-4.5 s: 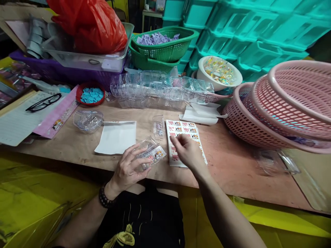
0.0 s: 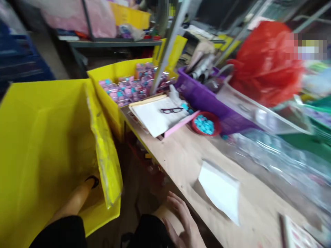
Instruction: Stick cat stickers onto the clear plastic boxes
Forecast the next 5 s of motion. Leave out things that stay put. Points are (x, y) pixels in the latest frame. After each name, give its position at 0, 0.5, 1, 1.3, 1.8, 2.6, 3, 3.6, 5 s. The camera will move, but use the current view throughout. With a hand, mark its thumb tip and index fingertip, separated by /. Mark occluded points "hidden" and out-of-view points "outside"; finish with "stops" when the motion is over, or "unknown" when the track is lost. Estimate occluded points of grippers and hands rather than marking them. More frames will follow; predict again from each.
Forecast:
right hand: (168, 218)/(167, 199) outside outside outside outside outside outside unknown

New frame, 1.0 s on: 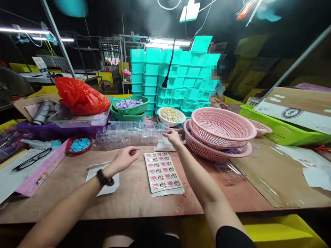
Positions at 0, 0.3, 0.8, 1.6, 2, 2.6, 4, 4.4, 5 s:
clear plastic box: (162, 131) (159, 140) (161, 152) (133, 172) (136, 175) (132, 172) (133, 175) (134, 168) (135, 170)
clear plastic box: (162, 133) (158, 142) (160, 155) (136, 174) (139, 178) (135, 174) (134, 187) (137, 182) (139, 182)
left hand: (139, 152)/(138, 150) (149, 132)/(150, 137) (161, 147)/(161, 149) (132, 173)/(138, 163) (129, 175)/(137, 166) (141, 183)/(130, 163) (144, 180)/(142, 175) (149, 165)/(138, 167) (136, 166)/(138, 165)
right hand: (163, 128)/(163, 131) (161, 143)/(162, 145) (163, 164)/(163, 165) (140, 188)/(139, 190) (142, 193)/(141, 196) (148, 164)/(145, 168) (137, 195)/(138, 168) (147, 181)/(144, 175) (147, 177)/(147, 177)

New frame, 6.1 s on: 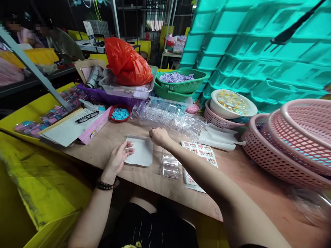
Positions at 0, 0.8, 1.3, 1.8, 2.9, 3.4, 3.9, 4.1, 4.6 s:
clear plastic box: (169, 158) (169, 158) (169, 158) (169, 158) (173, 140) (168, 143) stops
white sticker backing sheet: (139, 151) (138, 186) (150, 192) (127, 142) stops
cat sticker: hidden hidden (172, 169) (193, 163) (188, 142) (169, 147) stops
left hand: (126, 140)/(128, 142) (139, 169)/(140, 169) (149, 173)/(147, 170) (128, 136)/(124, 124) (166, 144)/(169, 136) (159, 136)/(165, 138) (160, 137)/(166, 139) (160, 137)/(165, 138) (166, 144)/(166, 139)
right hand: (150, 137)/(150, 136) (138, 171)/(142, 171) (165, 171)/(158, 174) (195, 159)/(198, 161) (196, 146)/(197, 148) (173, 144)/(177, 149) (171, 144)/(175, 149) stops

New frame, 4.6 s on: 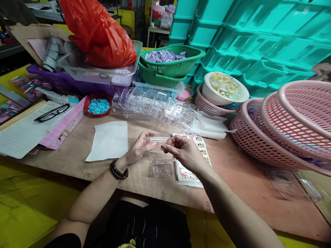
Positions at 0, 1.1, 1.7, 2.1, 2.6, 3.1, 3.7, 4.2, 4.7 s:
clear plastic box: (157, 143) (144, 139) (132, 133) stops
sheet of cat stickers: (192, 158) (192, 158) (201, 158) (228, 188) (185, 205) (173, 207) (168, 205) (151, 209) (111, 161)
cat sticker: (157, 146) (145, 137) hidden hidden hidden hidden hidden hidden hidden
cat sticker: hidden hidden hidden hidden hidden hidden hidden (171, 197) (198, 198)
left hand: (155, 142)/(155, 135) (140, 130)/(137, 134) (158, 142)/(156, 133) (219, 180)/(200, 150) (181, 191)/(171, 156) (176, 196)/(180, 195) (174, 190)/(170, 189) (168, 194)/(158, 198) (127, 131)/(125, 133)
right hand: (159, 145)/(167, 149) (175, 167)/(177, 154) (207, 152)/(211, 154) (266, 197)/(241, 180) (213, 210)/(210, 202) (197, 209)/(194, 206) (184, 198)/(180, 194) (173, 207)/(167, 209) (188, 199)/(192, 192)

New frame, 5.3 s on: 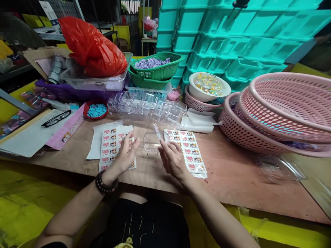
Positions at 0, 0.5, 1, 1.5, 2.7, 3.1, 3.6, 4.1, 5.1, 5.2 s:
clear plastic box: hidden hidden hidden hidden hidden hidden (119, 122) (120, 117) (138, 137) (138, 140)
clear plastic box: (152, 142) (154, 147) (154, 148) (154, 149) (153, 148) (153, 146) (161, 150) (160, 145) (140, 143) (139, 144)
cat sticker: (158, 133) (181, 166) (156, 153) (156, 153) (155, 152) (155, 149) (159, 153) (157, 152) hidden hidden
left hand: (139, 137)/(137, 132) (149, 145)/(148, 137) (146, 141)/(149, 140) (145, 142)/(149, 139) (154, 149)/(150, 140) (153, 149)/(147, 138) (125, 124)/(115, 116) (110, 115)/(112, 113) (138, 145)/(131, 128) (135, 145)/(130, 131)
right hand: (162, 151)/(157, 140) (172, 167)/(174, 162) (163, 151)/(167, 151) (162, 151)/(167, 151) (160, 149)/(164, 150) (164, 146)/(173, 143) (161, 150)/(166, 140) (157, 154)/(166, 135) (142, 148)/(143, 132) (139, 149)/(141, 133)

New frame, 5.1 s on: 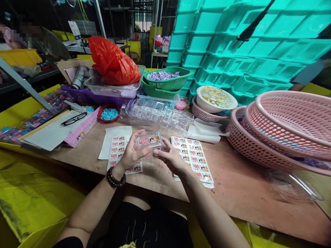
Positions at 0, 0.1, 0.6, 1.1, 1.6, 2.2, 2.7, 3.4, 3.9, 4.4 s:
clear plastic box: (149, 141) (148, 143) (91, 136) stops
clear plastic box: (150, 147) (149, 148) (91, 139) stops
clear plastic box: hidden hidden hidden hidden (185, 128) (177, 142) (157, 153) stops
sheet of cat stickers: (124, 154) (124, 154) (124, 154) (124, 155) (125, 155) (125, 155) (127, 155) (120, 159) (146, 184) (160, 188)
cat sticker: (149, 141) (148, 143) (92, 134) hidden hidden hidden hidden hidden hidden hidden
left hand: (150, 147)/(144, 132) (148, 147)/(142, 135) (99, 132)/(95, 131) (90, 136)/(74, 134) (153, 146)/(154, 133) (160, 134)/(162, 125) (133, 151)/(116, 139) (116, 151)/(115, 150) (145, 178)/(146, 171) (158, 181)/(156, 178)
right hand: (154, 151)/(154, 137) (151, 151)/(152, 137) (138, 153)/(144, 140) (131, 153)/(131, 153) (187, 125)/(186, 127) (173, 143)/(173, 147) (157, 160)/(158, 161) (134, 160)/(133, 143) (147, 172)/(150, 174) (164, 183)/(166, 183)

